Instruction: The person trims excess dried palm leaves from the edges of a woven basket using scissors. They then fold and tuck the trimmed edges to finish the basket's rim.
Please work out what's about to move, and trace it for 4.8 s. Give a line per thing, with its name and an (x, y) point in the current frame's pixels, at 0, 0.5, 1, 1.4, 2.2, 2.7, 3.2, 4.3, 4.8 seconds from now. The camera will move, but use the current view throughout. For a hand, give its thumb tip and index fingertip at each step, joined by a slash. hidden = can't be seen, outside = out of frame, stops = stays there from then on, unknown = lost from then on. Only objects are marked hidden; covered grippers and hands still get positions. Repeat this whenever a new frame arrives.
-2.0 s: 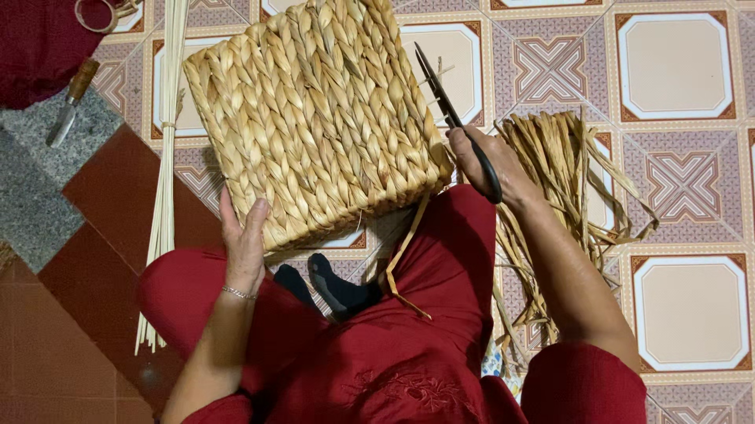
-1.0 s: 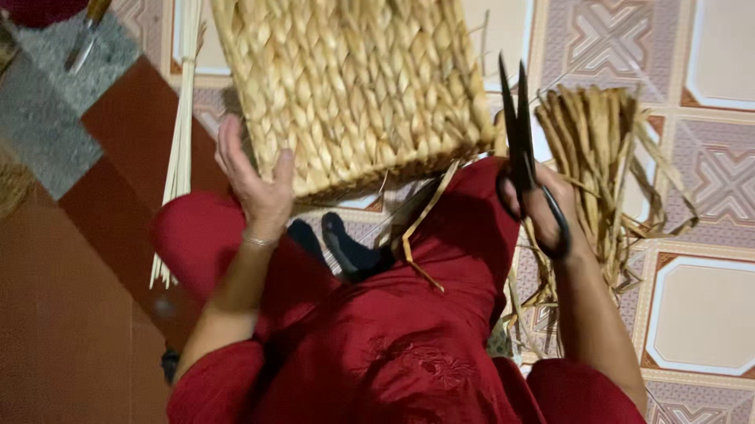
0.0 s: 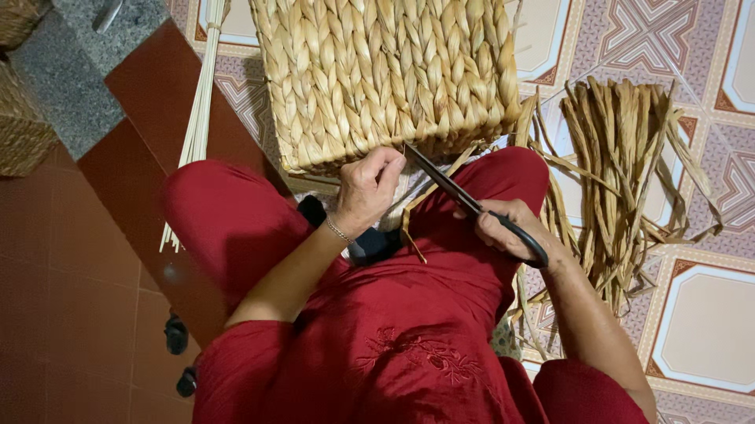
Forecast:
square woven basket: (387, 68) (387, 68) (387, 68) (387, 68) (399, 28) (393, 74) (387, 102) (381, 98) (380, 85)
large black scissors: (474, 208) (477, 211) (482, 223) (467, 212) (544, 176) (562, 131) (540, 79) (562, 62) (538, 191)
left hand: (400, 159)/(398, 159) (402, 161)/(401, 165) (402, 162)/(402, 164) (399, 155)/(401, 160) outside outside (285, 29)/(266, 4) (280, 27)/(262, 4) (273, 4)/outside
right hand: (481, 217)/(460, 219) (480, 220)/(463, 222) (509, 234)/(461, 230) (490, 203)/(445, 221) (540, 191)/(525, 170) (559, 149)/(560, 119) (545, 110)/(537, 66) (557, 82)/(556, 55) (531, 189)/(526, 176)

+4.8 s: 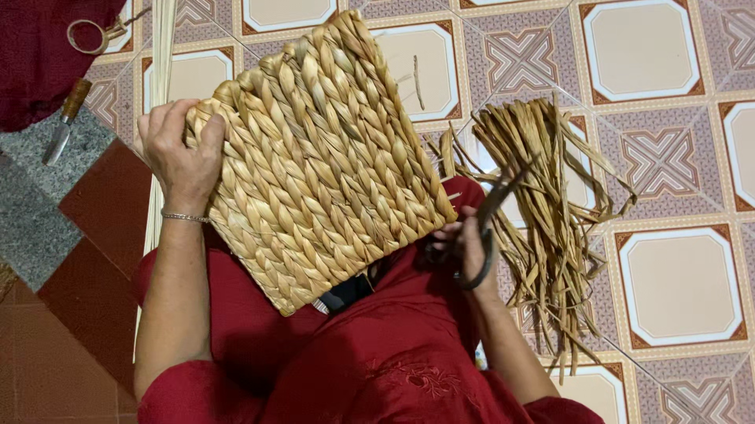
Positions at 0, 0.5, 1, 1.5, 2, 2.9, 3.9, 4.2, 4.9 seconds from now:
square woven basket: (319, 167) (310, 152) (314, 153) (303, 168) (298, 163) (300, 169) (296, 170) (300, 170) (302, 166)
large black scissors: (481, 221) (473, 192) (431, 172) (456, 162) (496, 177) (496, 242) stops
left hand: (212, 126)/(199, 111) (168, 186)/(171, 175) (246, 233)/(241, 229) (275, 281)/(243, 273) (362, 183)/(374, 163) (360, 193)/(372, 167) (336, 207)/(346, 178) (327, 194)/(328, 173) (318, 190)/(314, 176)
right hand: (473, 220)/(466, 211) (435, 205)/(461, 178) (406, 187)/(429, 153) (417, 188)/(440, 146) (475, 184)/(497, 160) (420, 212)/(414, 194) (400, 192)/(383, 177) (382, 199)/(366, 181) (379, 188)/(363, 175)

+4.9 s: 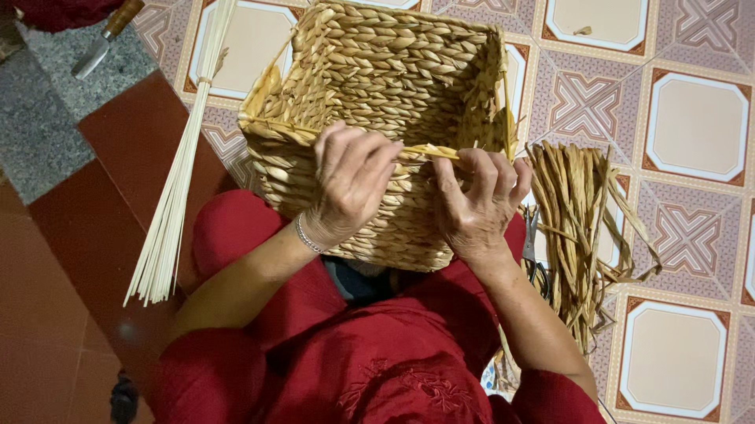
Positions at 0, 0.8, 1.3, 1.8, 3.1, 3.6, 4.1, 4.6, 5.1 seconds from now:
left hand: (392, 162)/(397, 146) (383, 176)/(415, 159) (381, 179)/(413, 165) (380, 178)/(414, 166) (380, 168)/(405, 155) (322, 149)/(314, 121) (303, 152)/(301, 138) (303, 174)/(303, 143) (312, 183)/(320, 156)
right hand: (443, 177)/(438, 159) (435, 188)/(421, 164) (435, 185)/(425, 167) (434, 188)/(421, 166) (442, 181)/(423, 163) (402, 182)/(385, 160) (377, 173)/(364, 154) (380, 174)/(349, 165) (383, 189)/(353, 160)

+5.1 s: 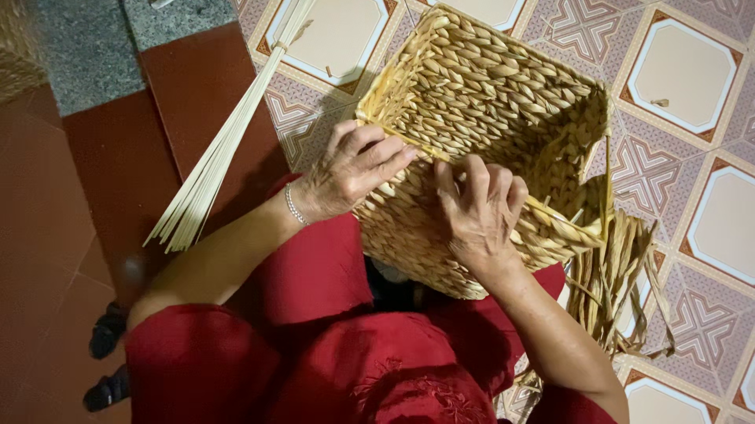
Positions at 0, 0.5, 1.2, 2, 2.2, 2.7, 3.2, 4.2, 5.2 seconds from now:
square woven basket: (484, 153) (476, 157) (473, 167) (471, 169) (468, 162) (469, 163) (469, 158) (449, 158) (437, 153)
left hand: (391, 171)/(413, 149) (396, 172)/(411, 149) (377, 159)/(394, 138) (405, 133)/(406, 129) (405, 111)/(402, 123) (390, 110)/(392, 106) (394, 117)/(397, 98) (462, 139)/(458, 139) (393, 118)/(423, 91)
right hand: (454, 199)/(439, 162) (462, 191)/(427, 155) (453, 193)/(434, 161) (438, 187)/(426, 150) (437, 187)/(425, 151) (448, 194)/(430, 161) (543, 251)/(566, 236) (500, 241)/(520, 221) (456, 230)/(487, 213)

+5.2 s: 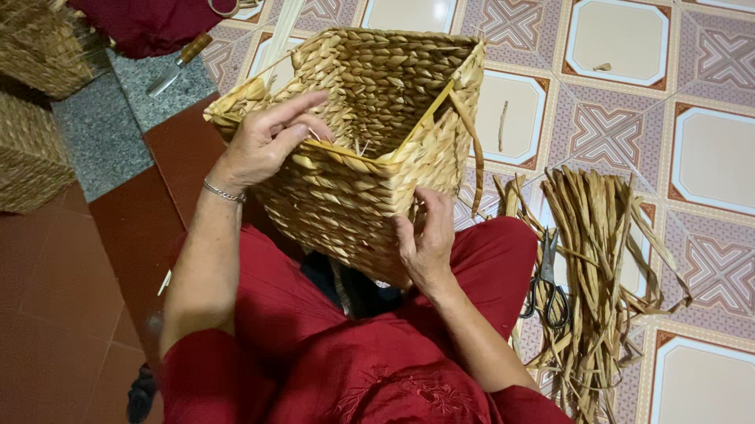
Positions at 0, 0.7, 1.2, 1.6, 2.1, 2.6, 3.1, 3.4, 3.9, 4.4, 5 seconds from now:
square woven basket: (354, 147) (336, 142) (377, 179) (391, 179) (379, 178) (368, 176) (371, 172) (366, 170) (371, 172) (377, 178) (382, 178)
left hand: (303, 127)/(322, 96) (353, 163)/(347, 179) (316, 161)/(309, 176) (305, 166)/(306, 167) (317, 181)/(322, 148) (323, 180)/(324, 170) (315, 202)/(313, 188) (302, 219)/(301, 194) (309, 200)/(302, 176) (381, 173)/(379, 141) (401, 177)/(399, 155)
right hand: (399, 214)/(419, 189) (370, 218)/(384, 203) (498, 154)/(488, 156) (479, 182)/(512, 160) (379, 191)/(378, 172) (350, 195)/(329, 176) (350, 202)/(323, 188) (352, 204)/(327, 195) (367, 202)/(353, 192) (443, 211)/(464, 217) (377, 256)/(397, 264)

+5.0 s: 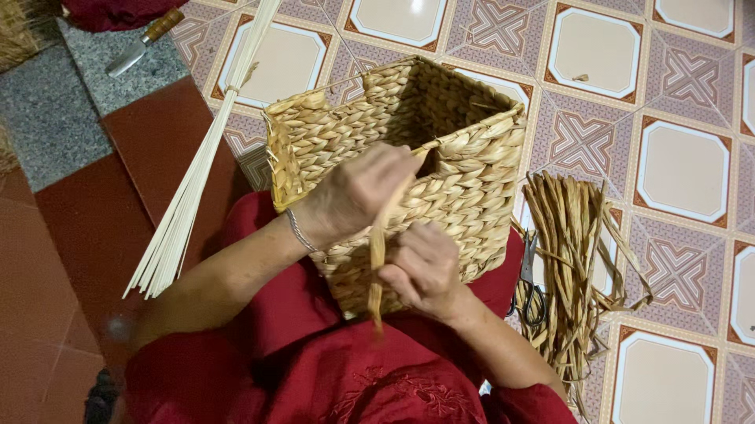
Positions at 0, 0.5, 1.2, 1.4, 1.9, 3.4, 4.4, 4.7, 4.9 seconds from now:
square woven basket: (395, 179) (396, 179) (404, 173) (398, 177) (414, 165) stops
left hand: (414, 180)/(415, 157) (384, 136)/(380, 137) (356, 160)/(354, 173) (360, 190)/(352, 189) (404, 190)/(393, 199) (410, 169)/(403, 179) (423, 182)/(427, 162) (445, 174)/(461, 162) (457, 174)/(471, 166)
right hand: (387, 258)/(404, 266) (444, 166)/(452, 151) (412, 185)/(410, 175) (413, 182)/(411, 178) (449, 171)/(447, 169) (446, 180)/(439, 162) (457, 210)/(471, 210) (483, 219)/(493, 198) (526, 203)/(536, 207)

